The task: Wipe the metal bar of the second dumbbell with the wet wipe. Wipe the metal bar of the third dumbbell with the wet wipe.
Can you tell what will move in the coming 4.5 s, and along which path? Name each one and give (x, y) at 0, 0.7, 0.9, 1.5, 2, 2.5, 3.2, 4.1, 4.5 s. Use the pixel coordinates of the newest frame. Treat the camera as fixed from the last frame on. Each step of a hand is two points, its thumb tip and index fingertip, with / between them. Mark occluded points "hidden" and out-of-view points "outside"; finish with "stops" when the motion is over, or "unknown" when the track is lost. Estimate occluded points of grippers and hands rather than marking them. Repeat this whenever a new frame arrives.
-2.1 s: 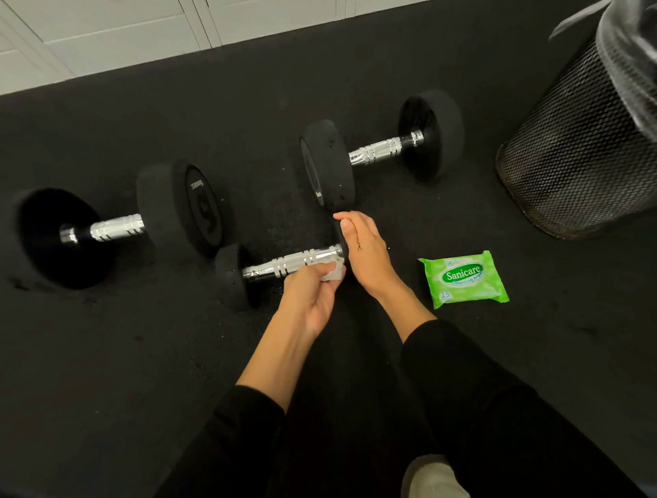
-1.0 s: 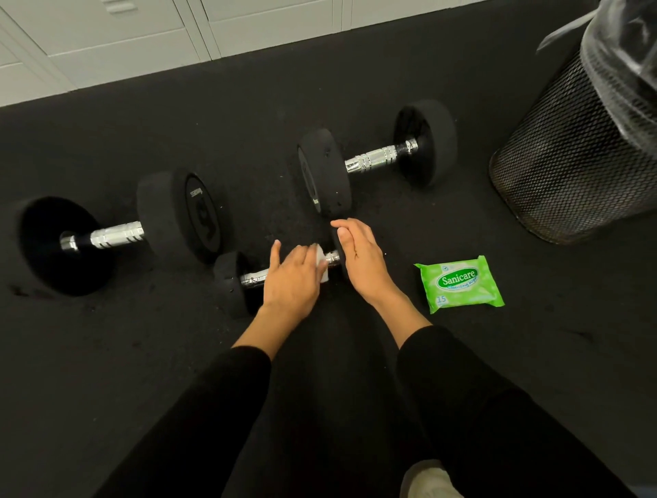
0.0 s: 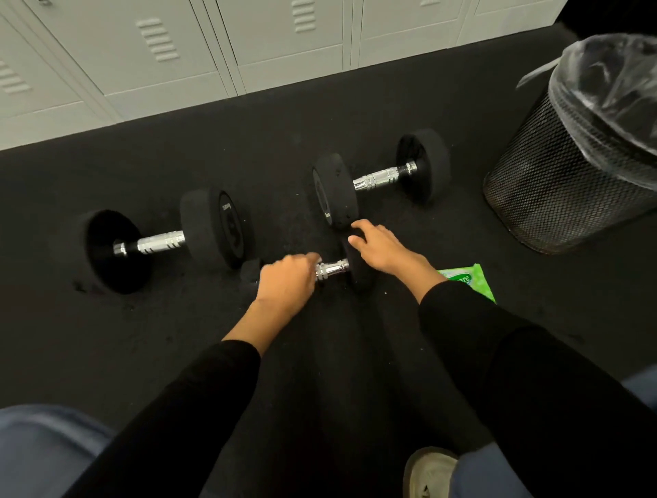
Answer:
white wet wipe: (343, 209) (368, 116) (381, 123) (369, 158) (373, 166) (376, 174) (380, 175) (387, 160) hidden
left hand: (315, 259)/(318, 250) (368, 129)/(380, 101) (354, 137)/(340, 124) (336, 174)/(318, 152) (345, 162)/(322, 152) (343, 162)/(321, 149) (344, 159)/(332, 147) (353, 160)/(306, 157) (353, 158)/(313, 163)
right hand: (352, 237)/(353, 228) (354, 103)/(346, 91) (374, 120)/(370, 106) (376, 155)/(372, 155) (382, 173)/(371, 172) (390, 177)/(376, 167) (382, 179)/(379, 170) (385, 161)/(382, 159) (360, 171)/(355, 176)

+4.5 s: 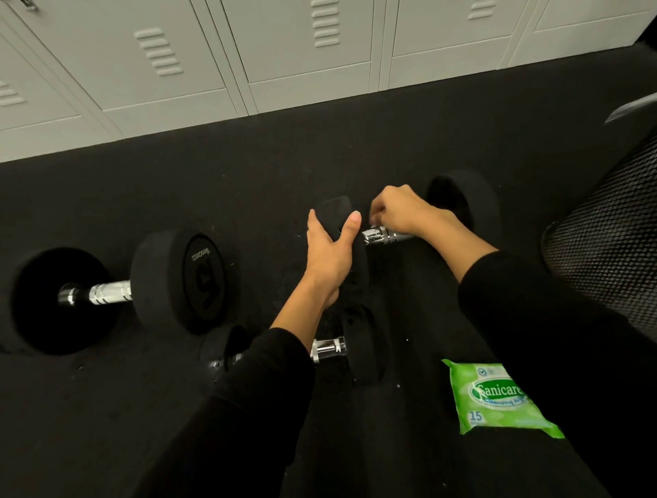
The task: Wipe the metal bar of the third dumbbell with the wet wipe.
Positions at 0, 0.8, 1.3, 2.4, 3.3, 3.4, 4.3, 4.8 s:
white wet wipe: hidden hidden hidden hidden (377, 228) (369, 232) (378, 239) (382, 243)
right hand: (376, 218)/(370, 223) (388, 213)/(376, 225) (387, 216)/(376, 227) (385, 220)/(370, 230) (394, 224)/(372, 225) (388, 231)/(365, 229) (383, 239)/(362, 230) (397, 274)/(366, 245)

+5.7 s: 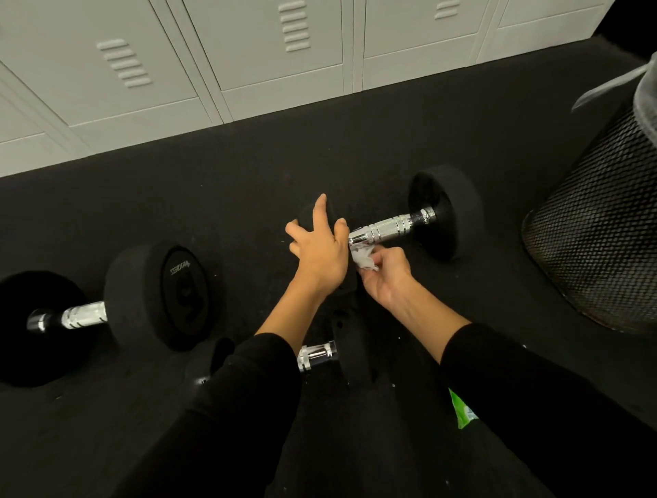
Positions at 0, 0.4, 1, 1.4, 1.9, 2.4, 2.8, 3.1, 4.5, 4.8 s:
white wet wipe: (363, 257) (366, 257) (364, 255) (378, 251) (357, 225) (355, 224) (354, 224) (353, 224) (356, 228) (365, 249)
right hand: (371, 267)/(359, 243) (374, 269)/(359, 246) (376, 265)/(365, 243) (389, 269)/(375, 253) (367, 269)/(341, 228) (357, 246)/(338, 226) (354, 223)/(349, 228) (376, 259)/(349, 226) (378, 262)/(351, 232) (380, 277)/(354, 248)

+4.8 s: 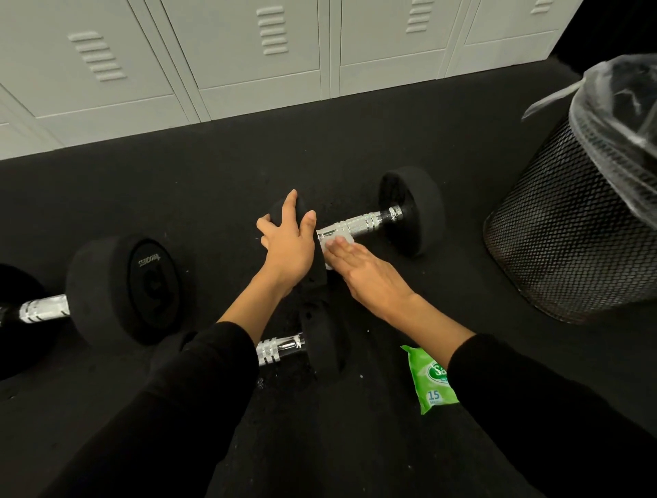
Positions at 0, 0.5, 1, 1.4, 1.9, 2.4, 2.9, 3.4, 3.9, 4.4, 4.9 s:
white wet wipe: (337, 244) (374, 198) (357, 200) (359, 180) (383, 199) (394, 201) (394, 213) (383, 213) hidden hidden hidden
left hand: (309, 209)/(293, 188) (321, 184)/(332, 181) (351, 190)/(353, 192) (357, 178)/(359, 177) (386, 199)/(390, 205) (395, 200)/(393, 213) (387, 218)/(390, 200) (388, 213)/(389, 200) (384, 227)/(390, 194) (379, 232)/(385, 199) (385, 226)/(392, 194)
right hand: (351, 272)/(326, 244) (381, 197)/(375, 173) (411, 154)/(416, 129) (396, 172)/(390, 163) (397, 174)/(392, 163) (398, 172)/(393, 163) (399, 174)/(394, 163) stops

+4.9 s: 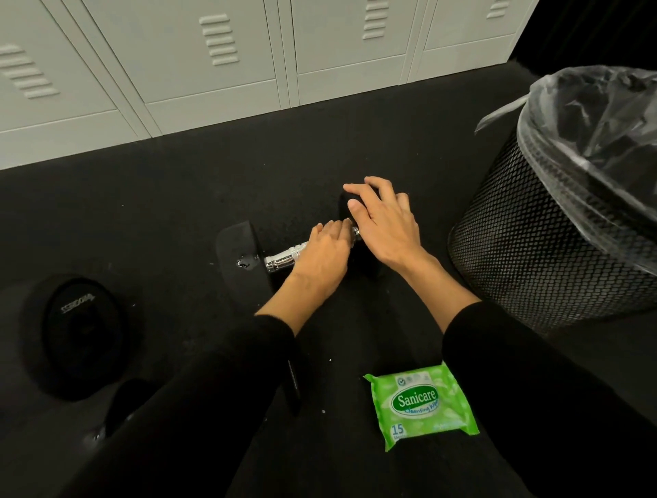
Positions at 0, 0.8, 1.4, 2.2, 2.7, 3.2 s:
white wet wipe: hidden (344, 258) (345, 261) (344, 244) (320, 226) (579, 59)
left hand: (342, 248)/(348, 214) (334, 260)/(343, 246) (342, 263)/(347, 247) (340, 250)/(347, 236) (313, 225)/(332, 202) (516, 86)/(488, 56)
right hand: (354, 198)/(348, 184) (355, 200)/(347, 184) (358, 207)/(351, 187) (357, 208)/(351, 188) (316, 172)/(312, 189) (626, 26)/(613, 7)

